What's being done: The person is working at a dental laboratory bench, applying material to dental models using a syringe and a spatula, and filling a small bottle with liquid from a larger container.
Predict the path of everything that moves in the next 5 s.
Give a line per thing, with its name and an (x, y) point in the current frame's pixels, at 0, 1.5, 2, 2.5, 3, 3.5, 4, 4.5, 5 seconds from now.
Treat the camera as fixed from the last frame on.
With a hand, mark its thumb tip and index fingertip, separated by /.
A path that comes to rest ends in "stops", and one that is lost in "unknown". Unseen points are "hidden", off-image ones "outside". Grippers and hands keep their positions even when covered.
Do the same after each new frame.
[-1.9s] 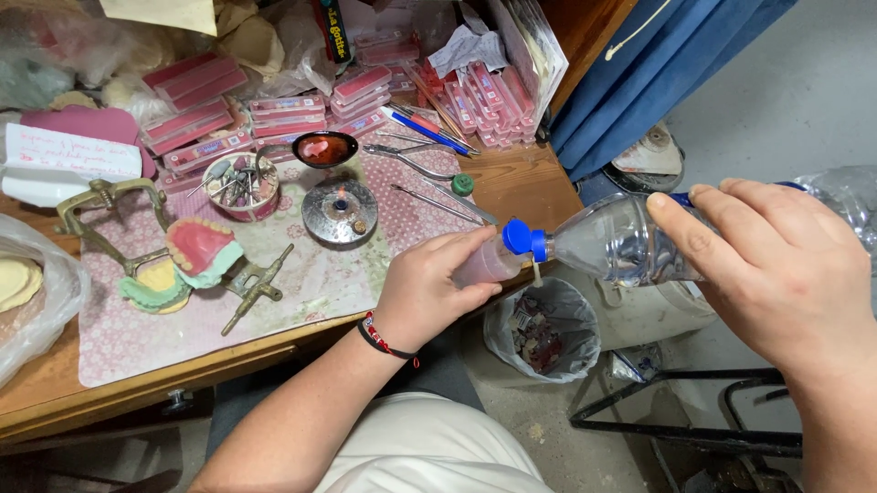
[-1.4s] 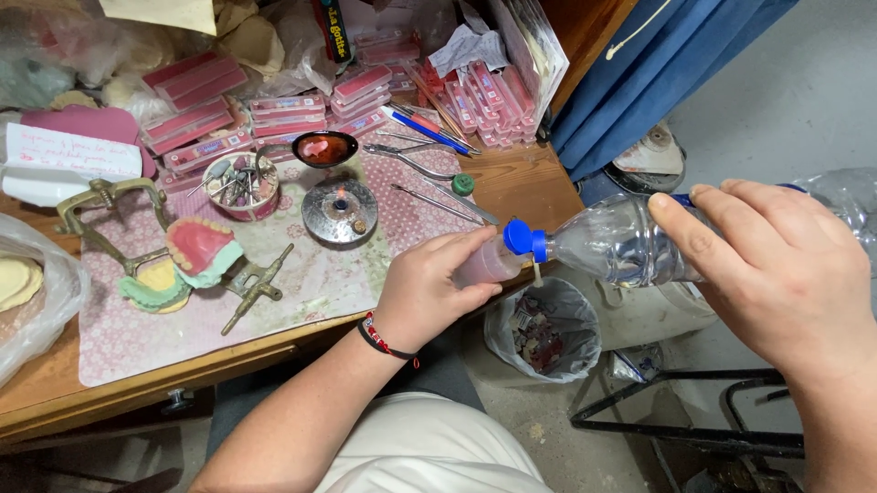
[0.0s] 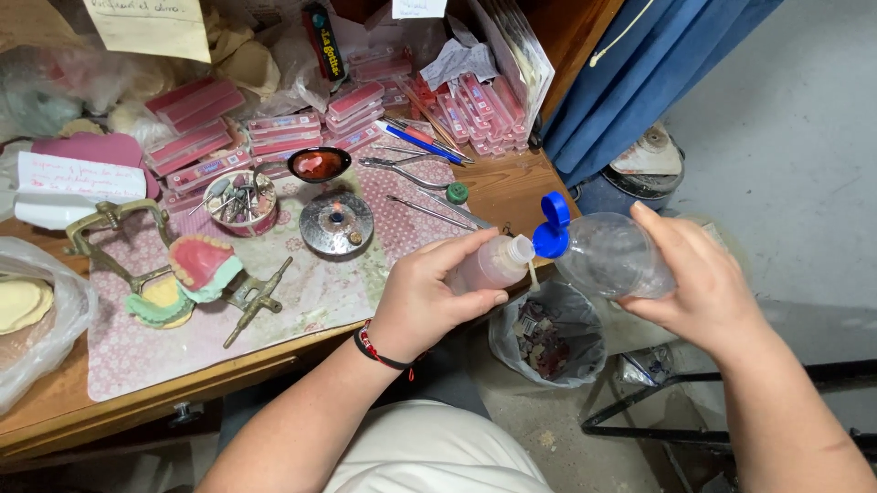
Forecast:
large clear plastic bottle with blue flip cap: (628, 257) (626, 159) (625, 160) (705, 188) (587, 241) hidden hidden hidden hidden
small translucent torch bottle: (491, 266) (464, 248) (464, 254) (456, 255) (431, 265) (419, 268) (444, 258) (465, 249) (464, 250)
white torch cap with wick and metal nozzle: (529, 264) (529, 264) (529, 264) (529, 264) (529, 264) (529, 264) (529, 264) (524, 240) (568, 188)
left hand: (502, 298)/(495, 233) (477, 273)/(463, 224) (477, 278)/(465, 230) (471, 282)/(452, 226) (446, 292)/(422, 239) (435, 297)/(406, 239) (460, 284)/(436, 233) (481, 275)/(462, 226) (482, 275)/(468, 221)
right hand: (621, 302)/(637, 209) (687, 85)/(752, 29) (685, 77)/(716, 58) (723, 130)/(744, 130) (590, 230)/(601, 227) (514, 227)/(511, 227) (546, 215)/(543, 217) (517, 252)/(529, 229) (566, 201)/(604, 172)

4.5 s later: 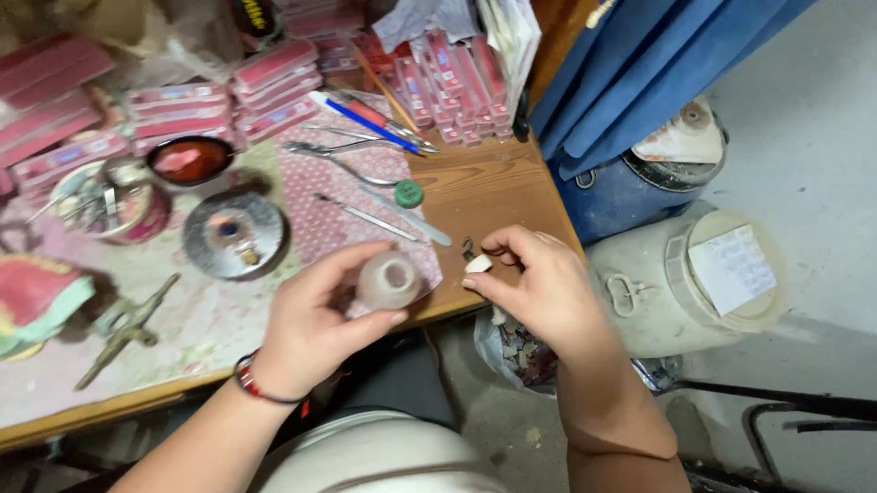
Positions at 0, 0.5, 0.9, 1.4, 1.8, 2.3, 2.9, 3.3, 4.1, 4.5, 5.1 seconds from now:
small translucent torch bottle: (386, 283) (379, 289) (377, 294) (374, 298) (372, 310) (377, 316) (377, 318) (377, 320) (375, 320) (357, 307) (320, 257)
white torch cap with wick and metal nozzle: (478, 266) (516, 228) (431, 224) (433, 264) (420, 297) (401, 323) (408, 316) (413, 313) (404, 316) (411, 270) (310, 196)
left hand: (404, 319)/(386, 252) (400, 324)/(385, 251) (393, 331)/(383, 256) (395, 336)/(384, 259) (385, 343)/(396, 274) (379, 343)/(403, 287) (381, 350)/(401, 290) (380, 352)/(401, 291) (381, 350)/(399, 290) (358, 341)/(342, 266) (214, 443)/(176, 377)
right hand: (467, 281)/(487, 251) (493, 257)/(560, 213) (401, 251)/(456, 217) (406, 309)/(420, 210) (406, 319)/(383, 277) (373, 357)/(357, 334) (355, 399)/(381, 291) (379, 375)/(393, 297) (369, 362)/(390, 311) (422, 287)/(436, 232) (302, 277)/(331, 228)

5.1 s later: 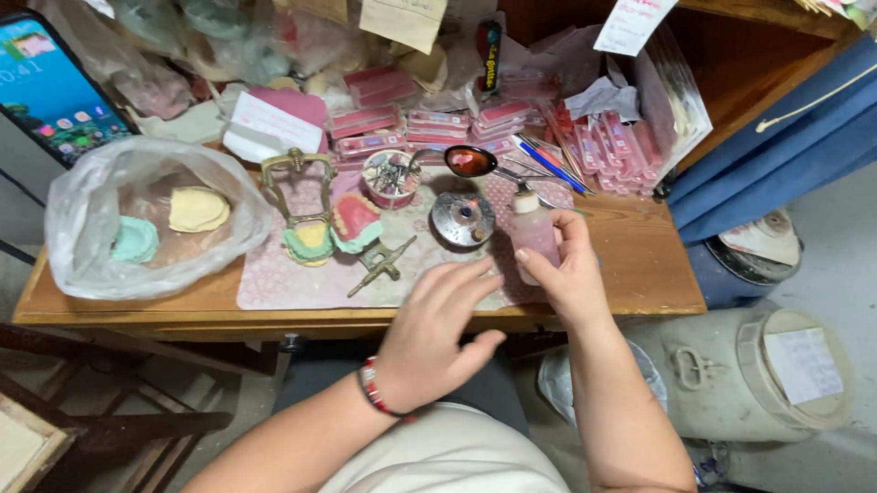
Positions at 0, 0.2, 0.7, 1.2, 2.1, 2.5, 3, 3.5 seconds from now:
small translucent torch bottle: (534, 242) (519, 238) (518, 240) (516, 241) (515, 237) (516, 237) (640, 234) (660, 236)
white torch cap with wick and metal nozzle: (525, 201) (492, 211) (488, 213) (487, 213) (487, 213) (488, 212) (655, 201) (689, 219)
left hand: (501, 332)/(498, 280) (406, 293)/(406, 270) (367, 248)/(332, 199) (368, 255)/(330, 180) (368, 252)/(328, 179) (366, 254)/(328, 180) (368, 254)/(328, 187) (368, 253)/(326, 173)
right hand: (522, 253)/(543, 225) (510, 250)/(524, 219) (506, 255)/(530, 221) (503, 253)/(528, 218) (503, 253)/(528, 217) (501, 252)/(527, 217) (635, 245)/(658, 205) (644, 244)/(674, 224)

